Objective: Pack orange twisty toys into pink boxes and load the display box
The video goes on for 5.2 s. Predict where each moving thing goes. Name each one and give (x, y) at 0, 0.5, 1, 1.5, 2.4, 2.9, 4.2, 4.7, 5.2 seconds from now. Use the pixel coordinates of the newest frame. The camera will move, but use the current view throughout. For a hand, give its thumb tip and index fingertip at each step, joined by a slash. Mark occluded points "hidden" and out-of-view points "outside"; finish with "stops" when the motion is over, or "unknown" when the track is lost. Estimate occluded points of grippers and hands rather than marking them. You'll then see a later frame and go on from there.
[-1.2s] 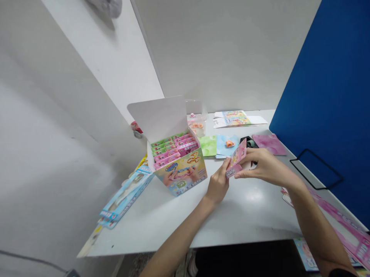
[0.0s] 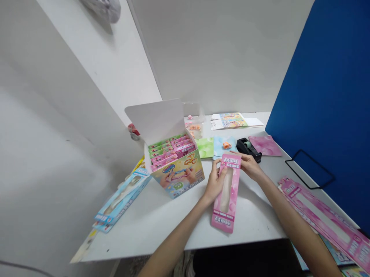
pink window box: (226, 191) (226, 194) (229, 194) (227, 195) (229, 197) (228, 197) (237, 179) (238, 178) (246, 183)
left hand: (227, 166)/(225, 162) (224, 165)/(223, 166) (226, 167)/(222, 166) (226, 167)/(225, 166) (227, 168)/(225, 168) (226, 168)/(225, 167) (228, 170)/(218, 162) (228, 174)/(215, 160) (238, 183)/(241, 181)
right hand: (233, 161)/(228, 154) (230, 161)/(229, 166) unknown

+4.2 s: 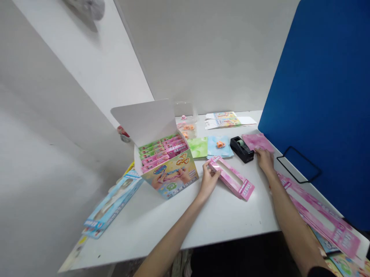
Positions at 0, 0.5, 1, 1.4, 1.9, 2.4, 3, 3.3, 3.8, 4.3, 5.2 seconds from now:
pink window box: (230, 177) (232, 177) (239, 180) (229, 173) (231, 175) stops
pink insert card: (258, 142) (260, 143) (259, 142) (260, 138) (232, 154) (233, 157) (223, 156) (219, 148) (226, 155) (224, 151) (226, 162)
left hand: (221, 169)/(211, 162) (221, 172)/(208, 160) (231, 182)/(235, 179) (223, 177)/(226, 172) (223, 173)/(215, 157) (222, 171)/(220, 165) (215, 164)/(216, 168) (213, 162)/(214, 163) (218, 169)/(214, 163) (216, 166)/(214, 165) (206, 160)/(207, 169)
right hand: (259, 154)/(254, 150) (261, 152)/(259, 151) (260, 152)/(259, 151) (276, 142)/(273, 141) (244, 146)/(243, 146) (241, 148)/(238, 148) (239, 157)/(236, 159) (233, 156)/(233, 155) (248, 156)/(238, 153) (240, 153)/(239, 161) (248, 143)/(237, 151)

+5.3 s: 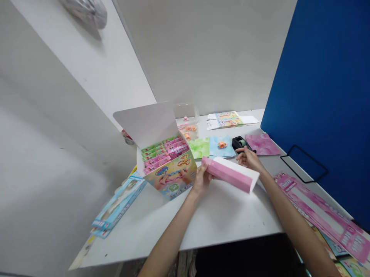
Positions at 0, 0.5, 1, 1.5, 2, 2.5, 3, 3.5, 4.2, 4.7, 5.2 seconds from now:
pink insert card: (230, 174) (229, 171) (219, 153) (220, 154) (224, 154) (222, 157) (224, 155) (220, 159) (228, 156) (229, 169) (229, 172)
left hand: (206, 162)/(208, 175) (215, 163)/(212, 155) (224, 170)/(220, 161) (219, 165)/(219, 172) (223, 171)/(215, 156) (218, 167)/(215, 173) (215, 166)/(216, 168) (209, 162)/(205, 175) (221, 166)/(217, 162) (221, 167)/(216, 159) (221, 169)/(213, 161)
right hand: (243, 145)/(236, 151) (235, 155)/(234, 150) (240, 152)/(238, 151) (238, 155)/(240, 160) (246, 153)/(241, 154) (240, 155)/(240, 160) (246, 154)/(239, 155) (236, 156)/(237, 159) (244, 150)/(251, 156) (237, 163)/(233, 152) (235, 163)/(233, 157)

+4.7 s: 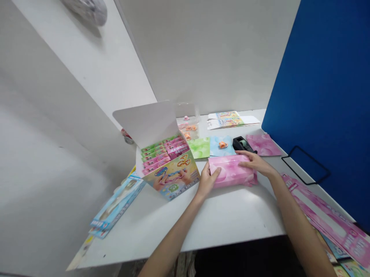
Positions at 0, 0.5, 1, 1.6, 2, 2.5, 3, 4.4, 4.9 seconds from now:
pink insert card: (230, 170) (230, 172) (227, 172) (226, 169) (227, 172) (228, 172) (237, 167) (227, 164) (226, 164)
left hand: (221, 167)/(217, 160) (222, 169)/(213, 162) (219, 166)/(211, 167) (217, 167)/(211, 161) (218, 168)/(211, 163) (218, 168)/(210, 166) (230, 179)/(227, 166) (221, 168)/(214, 168) (220, 167)/(214, 170)
right hand: (238, 163)/(234, 152) (236, 163)/(234, 157) (234, 162)/(231, 157) (234, 161)/(231, 156) (235, 157)/(230, 158) (233, 160)/(231, 160) (242, 152)/(239, 151) (239, 163)/(236, 162) (240, 165)/(236, 164)

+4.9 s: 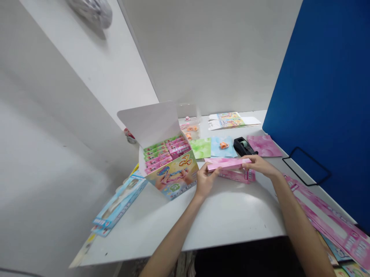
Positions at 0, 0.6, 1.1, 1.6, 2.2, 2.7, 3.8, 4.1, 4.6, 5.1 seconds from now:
pink window box: (233, 175) (233, 175) (233, 175) (233, 175) (233, 175) (233, 175) (233, 175) (233, 175) (235, 183) (232, 186)
pink insert card: (228, 164) (231, 176) (222, 168) (219, 171) (221, 169) (222, 168) (222, 164) (224, 163) (250, 153) (251, 153)
left hand: (221, 167)/(216, 170) (223, 172)/(217, 175) (218, 164)/(217, 161) (215, 164)/(215, 163) (216, 164)/(215, 166) (214, 163)/(213, 165) (220, 165)/(220, 160) (214, 161)/(218, 159) (243, 198)/(238, 176) (245, 197)/(235, 178)
right hand: (241, 166)/(237, 164) (226, 185)/(218, 162) (218, 178)/(219, 154) (217, 177)/(214, 163) (219, 176)/(216, 165) (220, 175)/(214, 162) (222, 173)/(217, 159) (224, 170)/(221, 155) (246, 148)/(248, 140) (248, 149)/(247, 140)

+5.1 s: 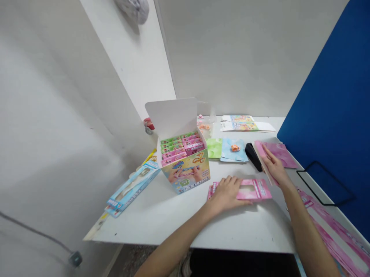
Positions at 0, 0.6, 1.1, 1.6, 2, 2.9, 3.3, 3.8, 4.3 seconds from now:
pink window box: (240, 191) (233, 166) (236, 171) (237, 172) (235, 176) (224, 190) (225, 190) (222, 191) (222, 192)
pink insert card: (264, 160) (257, 164) (264, 171) (264, 176) (267, 182) (258, 189) (259, 190) (253, 191) (253, 191)
orange twisty toy: (235, 148) (235, 148) (235, 148) (235, 148) (235, 148) (235, 148) (235, 148) (234, 148) (235, 164)
left hand: (253, 204)/(245, 182) (237, 176)/(233, 162) (239, 183)/(236, 166) (237, 183)/(234, 166) (238, 187)/(231, 169) (238, 201)/(238, 181) (237, 199)/(245, 182) (243, 190)/(242, 190) (236, 174)/(229, 158)
right hand: (263, 155)/(262, 145) (257, 169)/(252, 152) (263, 175)/(252, 159) (261, 182)/(250, 164) (264, 187)/(253, 169) (254, 199)/(236, 174) (247, 177)/(242, 173) (235, 154)/(230, 147) (234, 166)/(236, 162)

